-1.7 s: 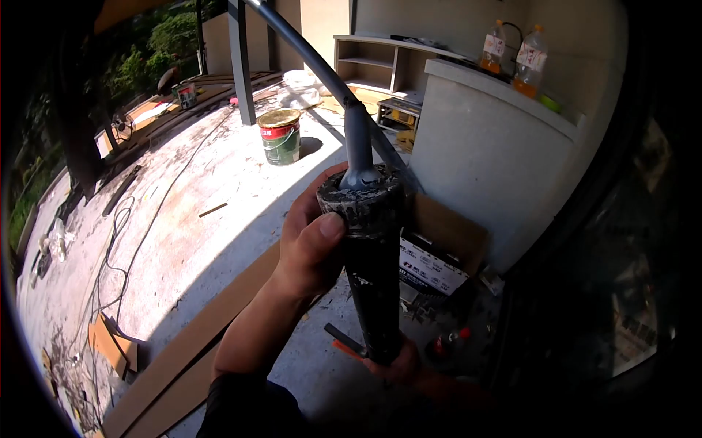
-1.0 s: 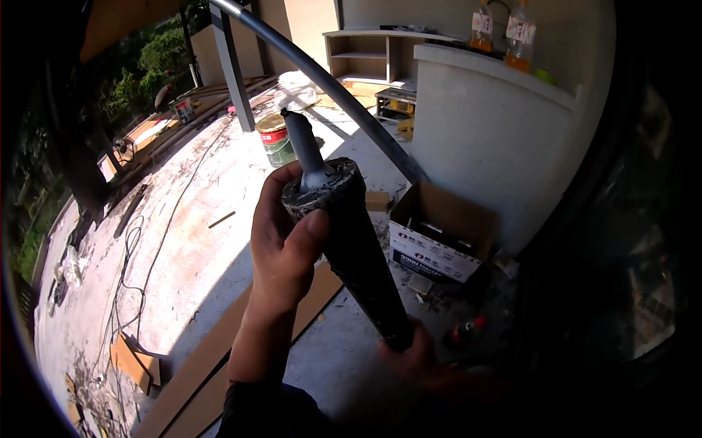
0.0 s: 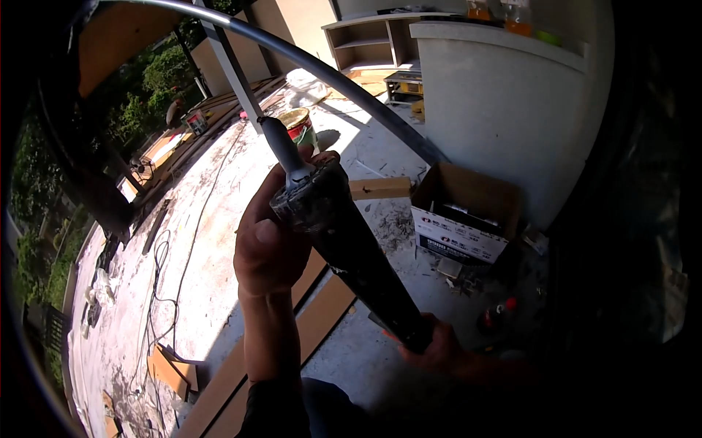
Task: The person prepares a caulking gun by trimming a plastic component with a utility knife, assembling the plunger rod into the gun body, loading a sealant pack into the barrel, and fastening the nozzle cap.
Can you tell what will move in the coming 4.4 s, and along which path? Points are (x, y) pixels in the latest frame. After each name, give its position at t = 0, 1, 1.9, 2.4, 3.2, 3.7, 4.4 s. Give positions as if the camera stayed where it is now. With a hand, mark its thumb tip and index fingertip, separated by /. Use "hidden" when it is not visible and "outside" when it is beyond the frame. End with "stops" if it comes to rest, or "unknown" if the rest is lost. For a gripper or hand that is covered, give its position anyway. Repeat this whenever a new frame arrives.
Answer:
black caulking gun: (369, 274) (358, 276) (355, 275) (349, 285) (348, 295) (363, 287) (372, 277)
black cap with grey nozzle: (303, 182) (283, 195) (286, 196) (278, 203) (279, 220) (298, 203) (315, 185)
left hand: (263, 214)/(303, 147) (271, 238)/(281, 145) (284, 234)/(273, 135) (260, 254)/(280, 141) (244, 275)/(304, 138) (265, 260)/(304, 131) (295, 229)/(322, 132)
right hand: (402, 346)/(410, 317) (406, 341)/(416, 314) (405, 345)/(417, 317) (401, 354)/(409, 323) (399, 363)/(404, 328) stops

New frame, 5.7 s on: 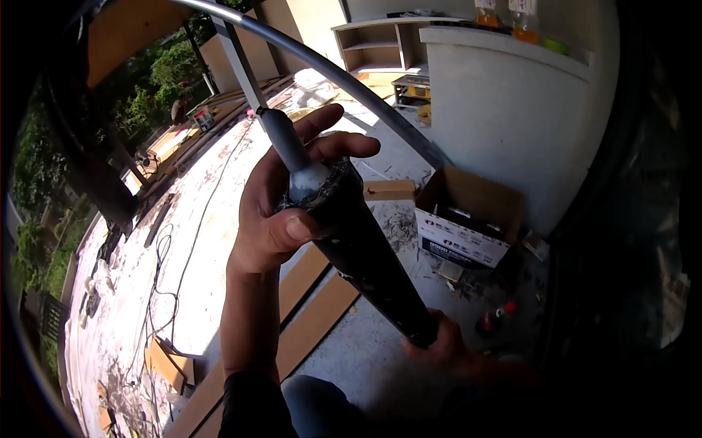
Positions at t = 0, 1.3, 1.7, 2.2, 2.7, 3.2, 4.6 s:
black caulking gun: (373, 268) (395, 260) (380, 268) (373, 281) (366, 289) (371, 264) (369, 276)
black cap with grey nozzle: (311, 183) (325, 159) (328, 169) (321, 174) (301, 192) (294, 171) (307, 189)
left hand: (310, 227)/(330, 112) (317, 176)/(339, 138) (312, 192)/(336, 133) (316, 198)/(345, 132) (295, 230)/(342, 144) (304, 175)/(319, 151) (312, 214)/(337, 148)
right hand: (405, 342)/(418, 314) (406, 349)/(406, 331) (401, 342)/(411, 312) (407, 364)/(404, 336) (404, 366)/(401, 336) (401, 335)/(412, 309) (403, 340)/(415, 314)

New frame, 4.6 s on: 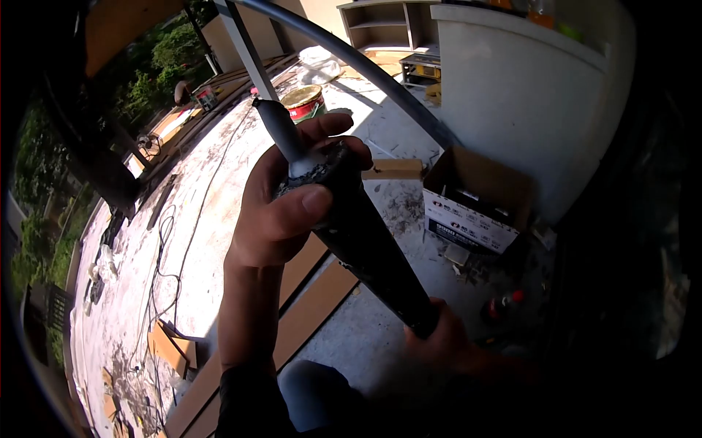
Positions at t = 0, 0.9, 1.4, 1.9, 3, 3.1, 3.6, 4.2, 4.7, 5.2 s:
black caulking gun: (375, 261) (377, 254) (364, 275) (415, 265) (401, 270) (395, 265) (393, 243) (391, 248) (386, 256) (384, 266)
black cap with grey nozzle: (309, 166) (314, 161) (304, 180) (306, 180) (321, 162) (323, 156) (311, 146) (318, 155) (327, 157) (315, 172)
left hand: (314, 197)/(345, 120) (324, 179)/(333, 119) (282, 245)/(347, 130) (317, 216)/(343, 131) (303, 202)/(379, 125) (305, 187)/(373, 121) (325, 153)/(333, 127) (318, 165)/(329, 124) (309, 167)/(338, 122) (316, 195)/(337, 123)
right hand: (409, 329)/(423, 302) (414, 321)/(430, 294) (401, 347)/(407, 316) (410, 342)/(416, 317) (411, 357)/(409, 338) (408, 359)/(406, 339) (418, 316)/(434, 288) (416, 319)/(432, 293) (413, 326)/(426, 296) (404, 334)/(414, 303)

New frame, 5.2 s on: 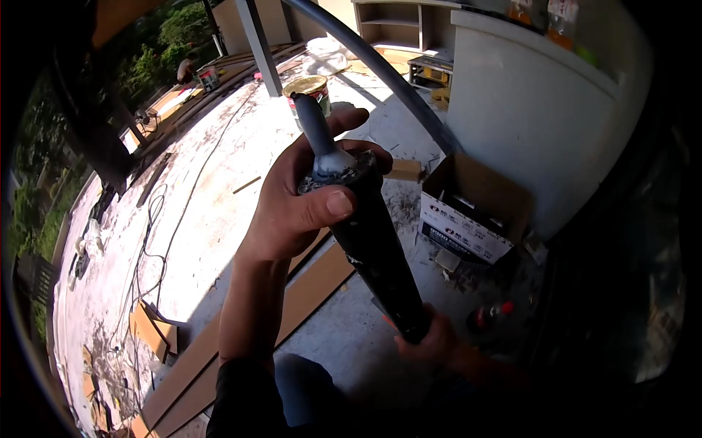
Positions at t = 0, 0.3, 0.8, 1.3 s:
black caulking gun: (382, 268) (392, 281) (376, 290) (373, 273)
black cap with grey nozzle: (335, 168) (341, 172) (316, 192) (301, 184)
left hand: (343, 197)/(359, 117) (312, 213)/(391, 120) (264, 247)/(392, 134) (286, 235)/(356, 132)
right hand: (397, 339)/(409, 308) (395, 364)/(393, 336) (391, 370)/(393, 336) (400, 349)/(413, 315)

